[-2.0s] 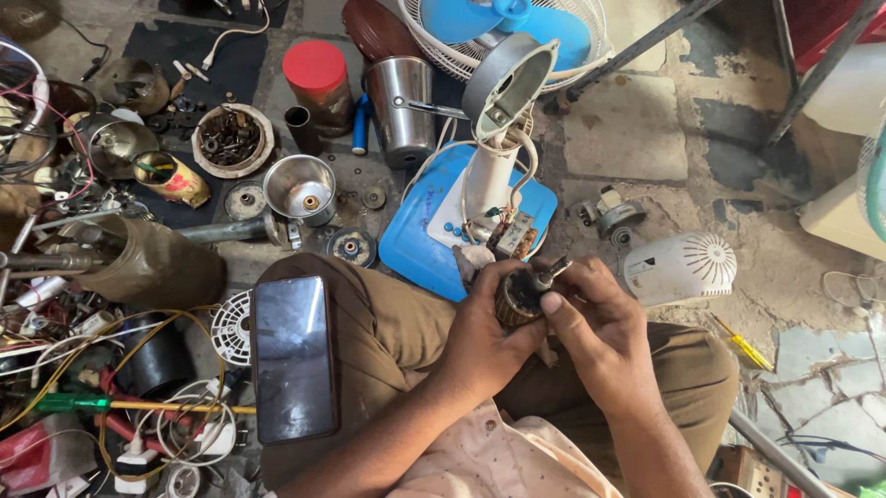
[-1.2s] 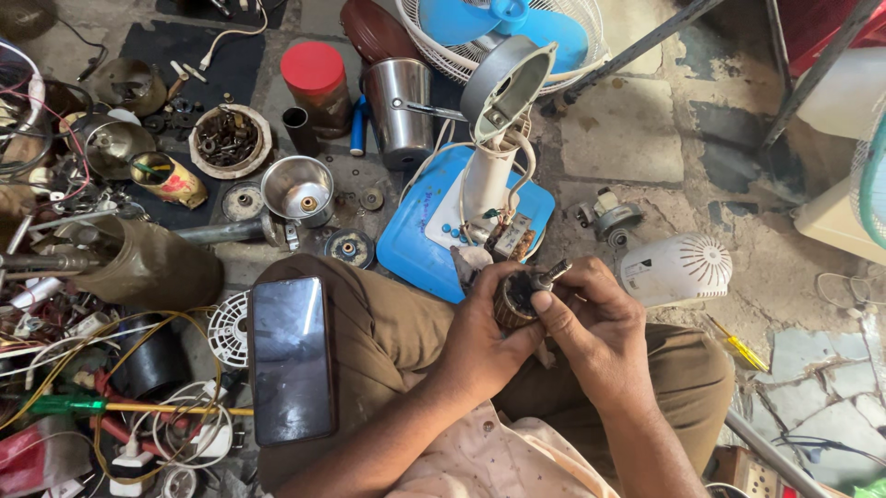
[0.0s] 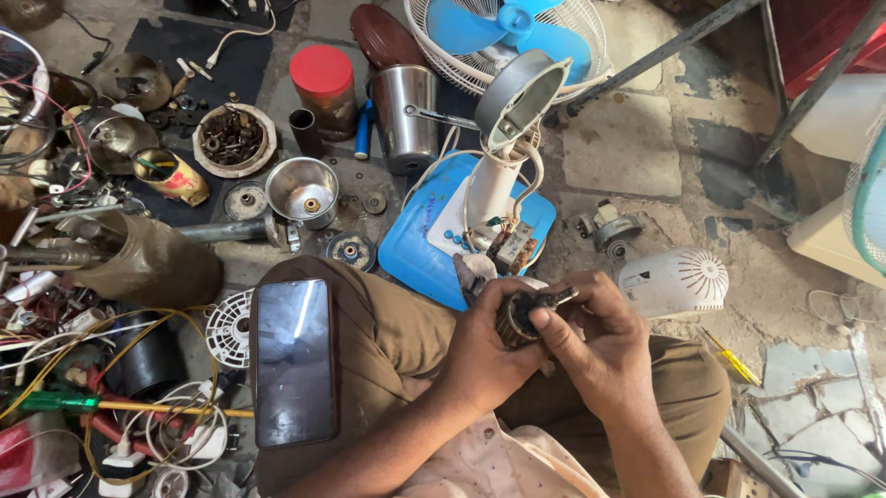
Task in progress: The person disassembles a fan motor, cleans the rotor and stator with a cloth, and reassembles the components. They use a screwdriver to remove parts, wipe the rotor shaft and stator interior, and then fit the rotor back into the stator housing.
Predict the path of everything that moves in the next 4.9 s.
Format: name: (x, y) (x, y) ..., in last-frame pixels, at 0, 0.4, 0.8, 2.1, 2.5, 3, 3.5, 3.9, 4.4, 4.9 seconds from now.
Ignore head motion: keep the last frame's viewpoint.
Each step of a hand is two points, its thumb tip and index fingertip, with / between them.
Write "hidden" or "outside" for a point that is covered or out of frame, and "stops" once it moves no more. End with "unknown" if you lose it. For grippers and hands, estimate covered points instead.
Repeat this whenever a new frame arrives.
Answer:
metal motor rotor with shaft: (521, 317) (520, 318) (521, 317) (500, 288) (507, 298) (513, 307) stops
small round metal bushing: (547, 300) (547, 301) (548, 299) (593, 303) (542, 305) stops
left hand: (554, 339)/(534, 296) (555, 337)/(533, 300) (554, 337)/(535, 296) (494, 288)/(517, 250) (501, 305)/(524, 264) (534, 327)/(520, 281) (535, 332)/(523, 284) stops
right hand: (538, 318)/(549, 304) (541, 322)/(556, 307) (542, 321)/(560, 310) (593, 320)/(597, 291) (549, 320)/(553, 296) (536, 317)/(541, 299) (539, 315)/(548, 303) (540, 316)/(546, 302) (537, 316)/(544, 303) (537, 315)/(540, 307)

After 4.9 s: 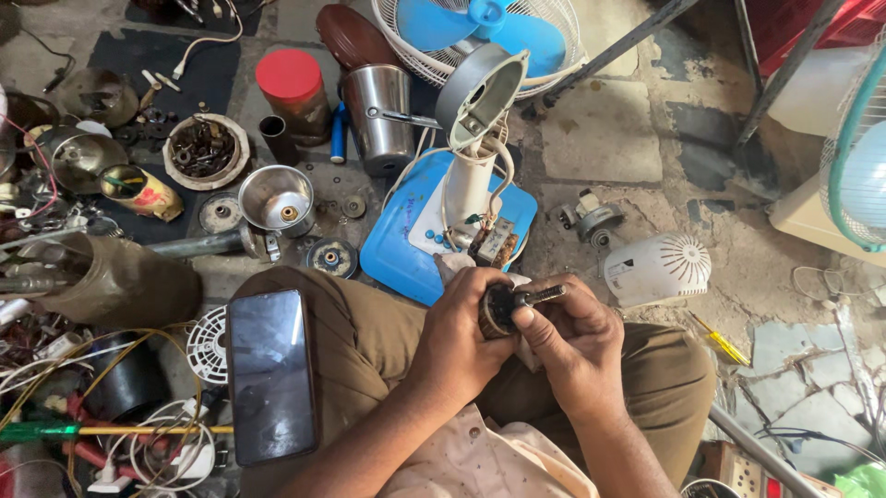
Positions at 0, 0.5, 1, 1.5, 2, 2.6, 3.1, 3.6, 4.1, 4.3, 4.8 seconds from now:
metal motor rotor with shaft: (498, 310) (498, 308) (499, 309) (482, 301) (487, 301) (507, 318) (491, 275) (487, 259) (492, 274) (506, 307) (565, 277)
small round metal bushing: (521, 299) (524, 297) (524, 298) (694, 231) hidden hidden hidden hidden hidden hidden hidden
left hand: (517, 331)/(505, 285) (514, 331)/(504, 284) (517, 331)/(504, 282) (510, 316)/(492, 281) (509, 317)/(503, 274) (506, 295)/(524, 296) (482, 260)/(491, 260) (479, 255)/(475, 241) (508, 286)/(484, 253) (520, 334)/(508, 291) (460, 141)/(413, 40)
right hand: (519, 312)/(522, 304) (520, 312)/(523, 300) (520, 311)/(524, 298) (679, 253)/(686, 229) (560, 286)/(548, 272) (563, 256)/(551, 261) (514, 324)/(485, 343) (510, 327)/(498, 349) (542, 321)/(522, 312) (522, 324)/(518, 293) (558, 300)/(578, 262)

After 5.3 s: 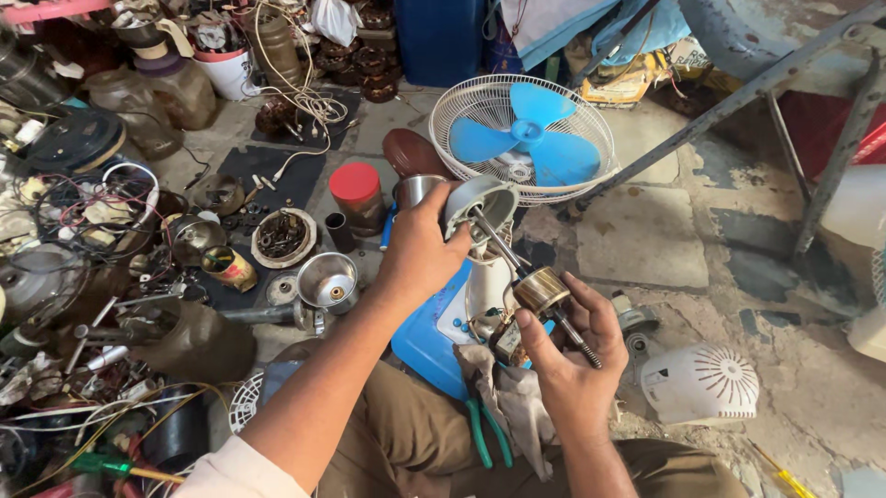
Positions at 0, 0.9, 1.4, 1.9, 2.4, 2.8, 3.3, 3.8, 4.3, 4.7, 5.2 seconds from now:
metal motor rotor with shaft: (540, 290) (527, 275) (516, 258) (516, 250) (516, 248) (517, 242) (499, 230) (515, 245) (528, 256) (557, 295) (609, 333)
left hand: (470, 224)/(459, 192) (463, 217)/(456, 190) (463, 219)/(458, 189) (464, 220)/(456, 188) (468, 222)/(459, 195) (471, 224)/(460, 191) (473, 235)/(468, 195) (473, 223)/(460, 173) (482, 226)/(462, 170) (466, 206)/(434, 154) (477, 266)/(453, 215)
right hand: (525, 315)/(563, 276) (513, 302)/(549, 264) (500, 284)/(536, 244) (502, 276)/(537, 239) (502, 272)/(534, 238) (506, 259)/(529, 239) (484, 253)/(517, 222) (502, 265)/(532, 238) (523, 273)/(546, 257) (548, 304)/(576, 282) (614, 360)/(620, 309)

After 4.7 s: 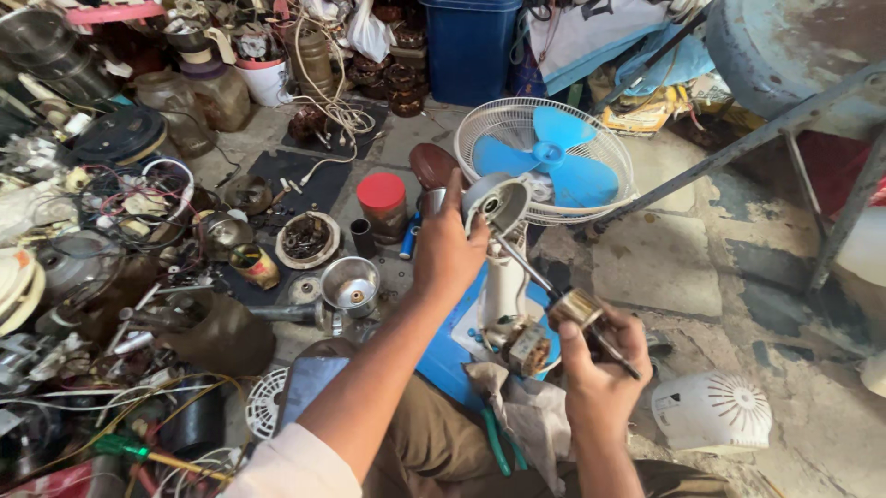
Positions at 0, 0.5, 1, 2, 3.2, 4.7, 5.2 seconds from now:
metal motor rotor with shaft: (574, 311) (632, 351) (611, 361) (524, 370) (507, 397) stops
small round metal bushing: hidden hidden hidden hidden (600, 395) (551, 401) (548, 400)
left hand: (489, 220)/(462, 168) (502, 277)/(486, 225) (525, 351)/(536, 328) (512, 398)/(516, 336) (526, 434)/(507, 371) stops
right hand: (565, 320)/(593, 300) (631, 377)/(637, 329) (596, 389)/(611, 330) (604, 380)/(600, 377) (616, 405)/(596, 378) (552, 418)/(551, 400) (547, 420)/(548, 404)

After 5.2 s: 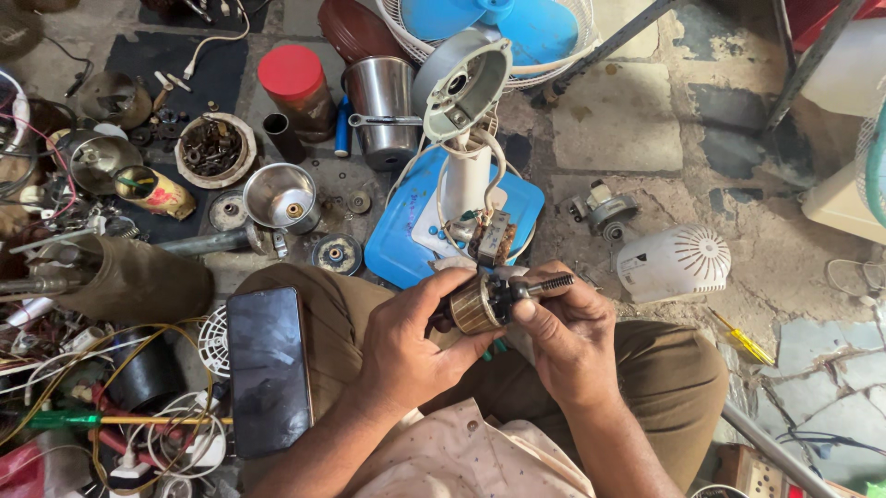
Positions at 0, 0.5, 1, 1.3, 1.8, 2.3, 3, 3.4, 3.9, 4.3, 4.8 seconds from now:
metal motor rotor with shaft: (476, 304) (464, 295) (432, 271) (488, 293) (590, 263) (586, 229) (572, 237) stops
dirty beige cloth rag: (518, 340) (518, 340) (518, 340) (518, 340) (482, 262) (513, 281) (528, 267) (526, 307) (573, 218) (532, 253) (548, 310)
small round metal bushing: (518, 290) (612, 253) hidden hidden hidden hidden hidden hidden hidden hidden hidden
left hand: (497, 331)/(468, 269) (482, 319)/(459, 262) (450, 285)/(437, 265) (519, 303)/(489, 283) (553, 324)/(541, 275) (513, 336)/(516, 320) (503, 304)/(500, 295) (477, 273)/(479, 267) (560, 275)/(547, 249) (511, 232)/(529, 227) (465, 268)/(461, 236)
right hand: (519, 311)/(519, 294) (608, 269)/(604, 254) (641, 241)/(632, 238) (600, 251)/(591, 246) (601, 241)/(588, 257) (568, 223)/(583, 233) (581, 229)/(573, 211) (581, 238)/(579, 235) (572, 251)/(531, 245) (511, 304)/(526, 263) (570, 284)/(580, 259)

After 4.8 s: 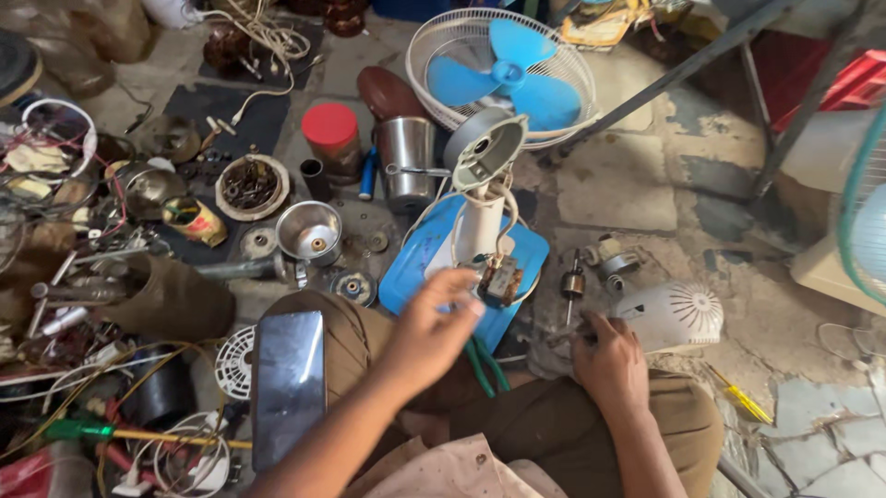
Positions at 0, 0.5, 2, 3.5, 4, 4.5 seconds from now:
table fan body with blue base and motor housing: (478, 231) (478, 231) (478, 231) hidden (462, 153) (462, 153)
dirty beige cloth rag: (552, 351) (499, 310) stops
white vented plastic motor cover: (670, 317) (670, 317) (670, 317) (670, 317) (670, 317) (626, 164)
left hand: (475, 308)/(472, 278) (405, 191)/(378, 137) (398, 48)/(405, 68) unknown
right hand: (572, 332)/(583, 309) (531, 272)/(511, 293) (504, 284)/(506, 274) (534, 241)/(555, 218) (639, 327)/(721, 280) (655, 173)/(685, 175)

